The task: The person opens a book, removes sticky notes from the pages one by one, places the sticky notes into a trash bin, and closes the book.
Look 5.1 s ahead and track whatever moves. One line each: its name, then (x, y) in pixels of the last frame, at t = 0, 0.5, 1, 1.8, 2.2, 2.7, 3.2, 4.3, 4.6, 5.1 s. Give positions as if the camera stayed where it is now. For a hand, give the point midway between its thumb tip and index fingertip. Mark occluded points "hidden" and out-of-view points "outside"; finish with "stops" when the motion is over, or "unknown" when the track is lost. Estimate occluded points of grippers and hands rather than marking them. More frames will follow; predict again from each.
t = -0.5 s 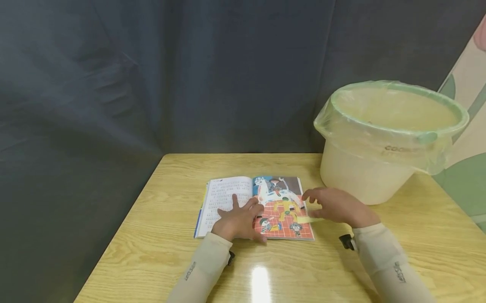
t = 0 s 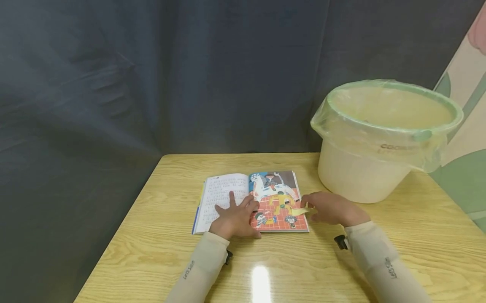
yellow sticky note strip: (302, 211) (299, 214) (298, 214) (300, 214) (300, 214) (300, 213) (302, 211) (305, 192) (304, 182) (312, 155)
right hand: (312, 216) (310, 210) (314, 209) (315, 210) (316, 210) (316, 207) (318, 205) (321, 193) (318, 183) (332, 159)

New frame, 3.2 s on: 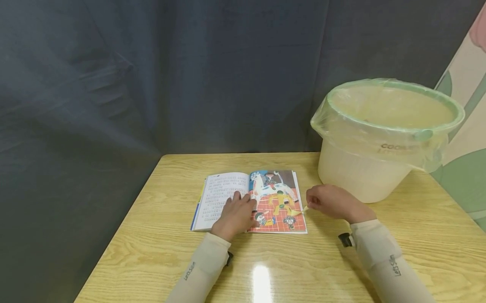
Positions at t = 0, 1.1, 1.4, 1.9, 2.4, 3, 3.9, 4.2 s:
yellow sticky note strip: (301, 211) (305, 192) (304, 182) (311, 155) (372, 127) (415, 111) (400, 112) (390, 111)
right hand: (318, 205) (321, 193) (318, 183) (332, 159) (395, 130) (439, 122) (426, 111) (417, 103)

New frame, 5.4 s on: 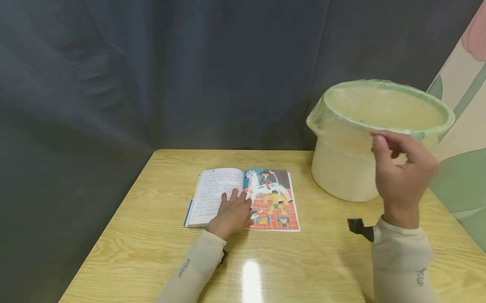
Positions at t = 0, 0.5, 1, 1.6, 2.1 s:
right hand: (379, 131) (301, 176) (286, 207) (283, 212) (281, 211)

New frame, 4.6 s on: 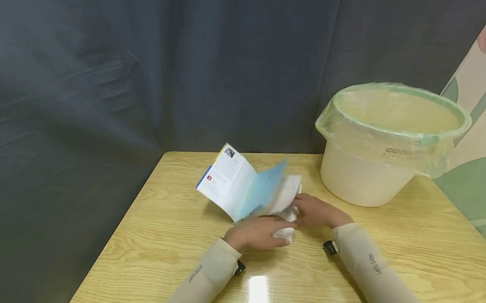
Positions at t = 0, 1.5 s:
children's picture book: (254, 198) (269, 200)
left hand: (299, 234) (257, 209)
right hand: (291, 213) (298, 197)

